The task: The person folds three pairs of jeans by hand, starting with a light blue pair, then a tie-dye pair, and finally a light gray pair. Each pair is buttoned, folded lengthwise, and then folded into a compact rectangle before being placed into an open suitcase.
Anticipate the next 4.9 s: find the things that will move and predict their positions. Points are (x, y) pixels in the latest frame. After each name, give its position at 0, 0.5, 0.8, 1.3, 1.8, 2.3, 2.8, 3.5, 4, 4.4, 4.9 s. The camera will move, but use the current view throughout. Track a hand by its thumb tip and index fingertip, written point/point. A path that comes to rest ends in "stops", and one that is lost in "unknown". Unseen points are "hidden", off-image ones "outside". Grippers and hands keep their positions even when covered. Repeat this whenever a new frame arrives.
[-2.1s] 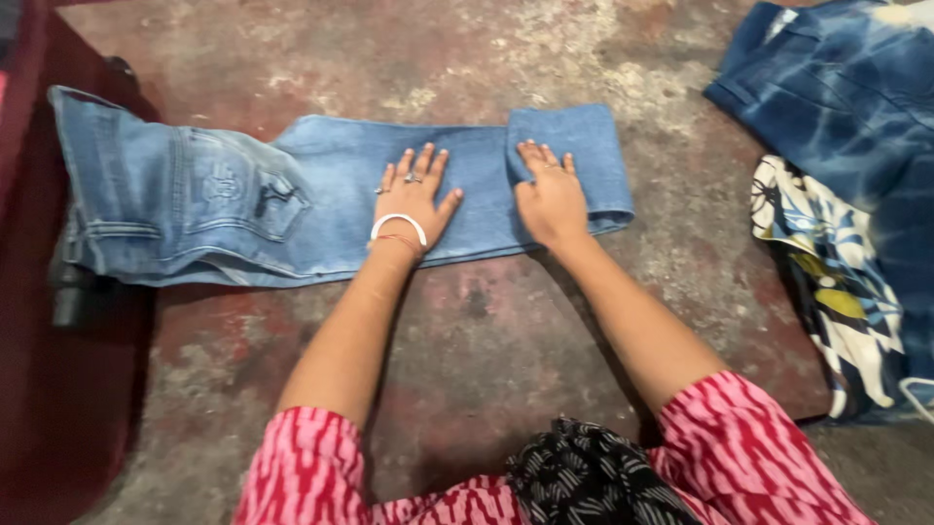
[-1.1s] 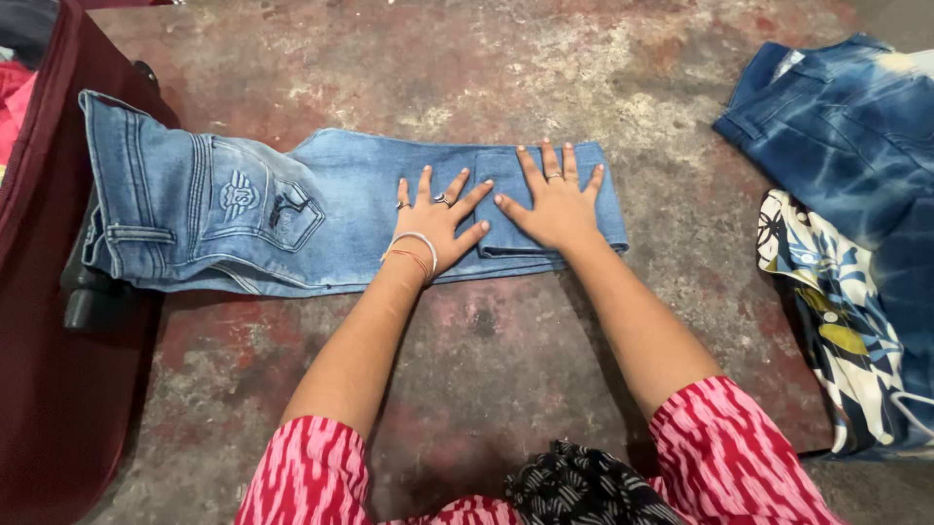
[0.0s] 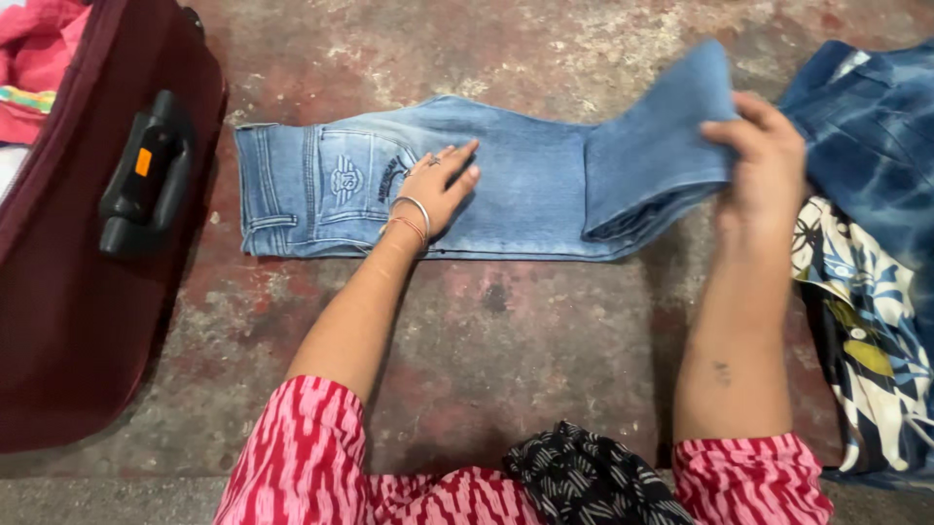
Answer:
light blue jeans: (496, 182) (425, 182) (435, 181) (417, 175) (415, 178) (417, 180) (407, 179) (485, 169) (377, 176) (385, 180) outside
left hand: (477, 175)/(474, 143) (415, 162)/(397, 113) (428, 151)/(429, 104) (519, 177)/(507, 132) (519, 179)/(508, 133) (520, 179)/(507, 132) (511, 174)/(496, 130) (397, 90)/(429, 95) (341, 166)/(337, 172) (364, 174)/(355, 174) outside
right hand: (712, 129)/(723, 95) (458, 170)/(470, 135) (475, 194)/(484, 148) (654, 138)/(670, 116) (612, 169)/(625, 148) (600, 165)/(619, 144) (631, 110)/(688, 36) (558, 97)/(559, 73) (370, 199)/(382, 138) (441, 156)/(479, 142) outside

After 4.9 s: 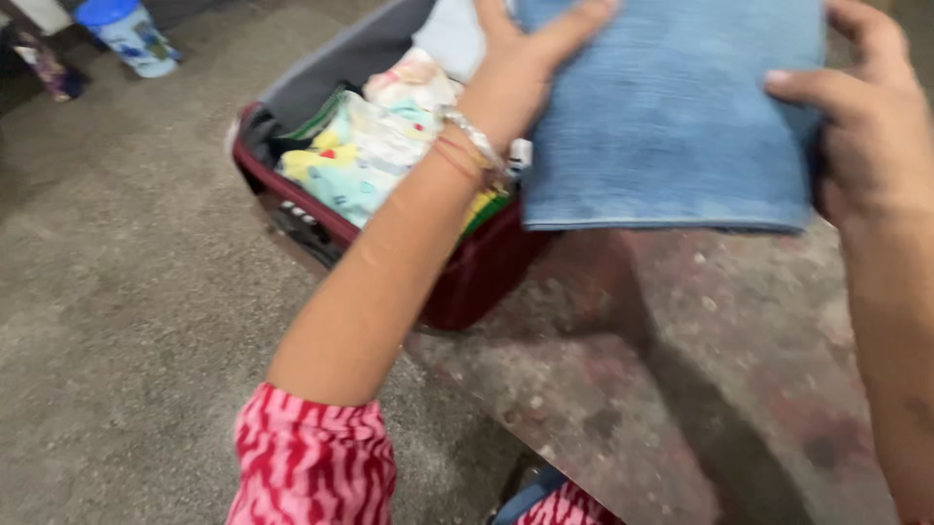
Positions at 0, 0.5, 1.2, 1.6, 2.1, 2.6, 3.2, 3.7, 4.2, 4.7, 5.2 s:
light blue jeans: (668, 109) (447, 142) (444, 178) (438, 160) (541, 146) stops
left hand: (593, 14)/outside (404, 169)/(359, 108) (439, 242)/(423, 123) (442, 240)/(434, 122) (543, 147)/(548, 93) outside outside outside outside (897, 268)/(908, 258) outside
right hand: (785, 94)/(819, 21) (493, 128)/(486, 87) (470, 210)/(428, 110) (463, 209)/(455, 120) (594, 221)/(597, 163) outside outside outside outside (819, 367)/(843, 321) outside

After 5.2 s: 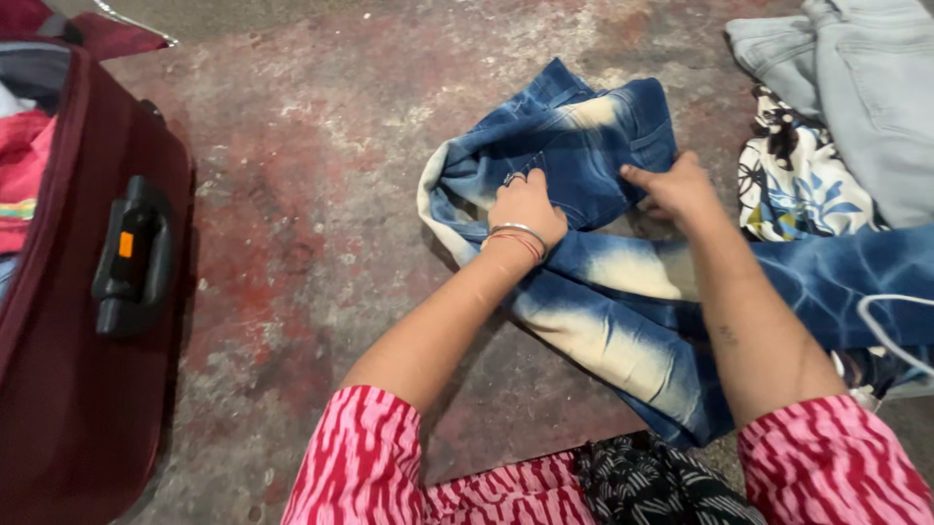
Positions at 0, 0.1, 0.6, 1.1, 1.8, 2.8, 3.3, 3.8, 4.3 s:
blue and cream tie-dye jeans: (584, 248) (589, 250) (527, 220) (458, 208) (439, 190) (431, 283) (450, 269) (444, 266) (455, 267)
left hand: (558, 209)/(539, 183) (577, 224)/(538, 181) (484, 138)/(450, 147) (314, 177)/(330, 197) (275, 240)/(291, 224) (393, 208)/(347, 183) (403, 196)/(384, 161) (399, 187)/(406, 173) (431, 207)/(425, 200)
right hand: (625, 170)/(664, 173) (619, 157)/(653, 161) (488, 118)/(481, 87) (474, 214)/(489, 191) (524, 175)/(514, 163) (423, 189)/(435, 200) (542, 139)/(540, 120) (424, 196)/(443, 198) (451, 184)/(452, 183)

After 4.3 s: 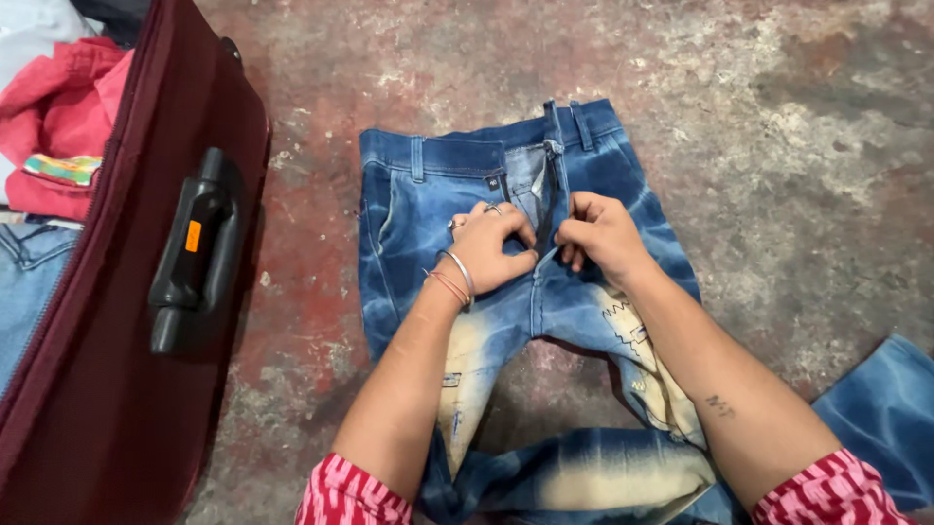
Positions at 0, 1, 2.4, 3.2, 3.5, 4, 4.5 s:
blue and cream tie-dye jeans: (533, 314) (529, 327) (541, 349) (541, 352) stops
left hand: (532, 260)/(525, 248) (493, 196)/(480, 194) (507, 232)/(501, 205) (495, 203)/(487, 183) (511, 215)/(501, 205) (491, 197)/(494, 186) (519, 212)/(513, 190)
right hand: (560, 231)/(562, 230) (532, 321)/(561, 304) (512, 227)/(521, 173) (509, 229)/(508, 208) (515, 283)/(513, 261) (513, 219)/(514, 197) (521, 208)/(535, 193)

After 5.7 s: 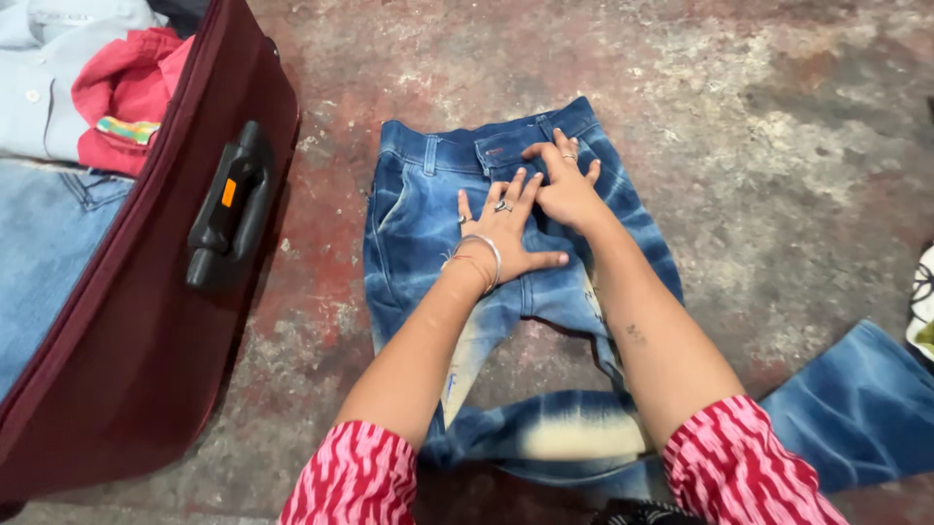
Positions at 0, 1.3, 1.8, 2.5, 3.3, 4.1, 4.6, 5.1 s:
blue and cream tie-dye jeans: (528, 299) (524, 214) (569, 212) (558, 212) (556, 171) (561, 271) (556, 272) (490, 105)
left hand: (566, 266)/(537, 178) (436, 183)/(372, 173) (439, 223)/(378, 178) (359, 323)/(412, 281) (349, 129)/(334, 112) (393, 206)/(366, 178) (344, 244)/(323, 201) unknown
right hand: (527, 186)/(526, 159) (789, 207)/(764, 177) (589, 214)/(592, 158) (605, 322)/(614, 274) (630, 100)/(647, 67) (616, 236)/(626, 213) (615, 233)/(618, 205) (551, 150)/(536, 132)

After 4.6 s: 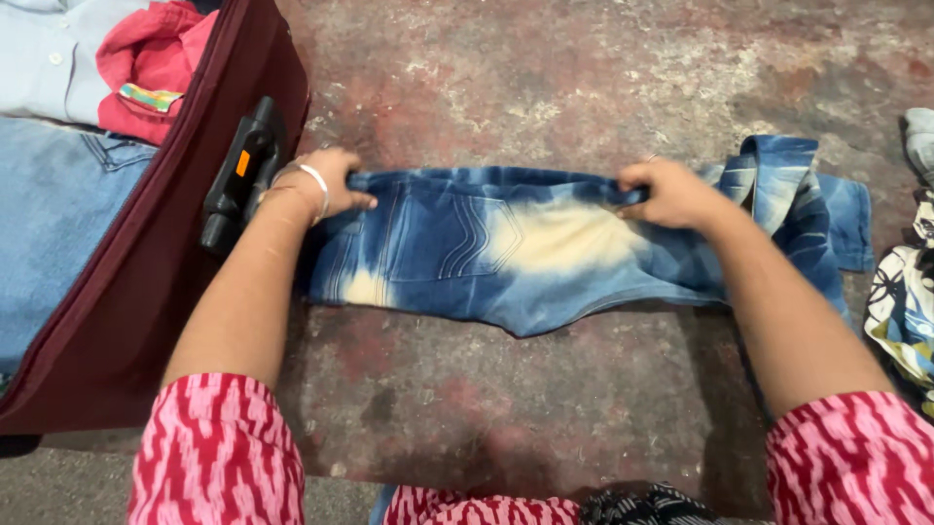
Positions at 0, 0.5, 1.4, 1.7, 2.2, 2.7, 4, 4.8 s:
blue and cream tie-dye jeans: (569, 245) (530, 82) (459, 152) (440, 158) (445, 131) (430, 141) (441, 124) (411, 126)
right hand: (624, 215)/(627, 189) (580, 125)/(569, 107) (623, 254)/(603, 181) (660, 269)/(637, 207) (750, 165)/(765, 131) (771, 224)/(766, 211) (582, 211)/(584, 177) (625, 224)/(625, 207)

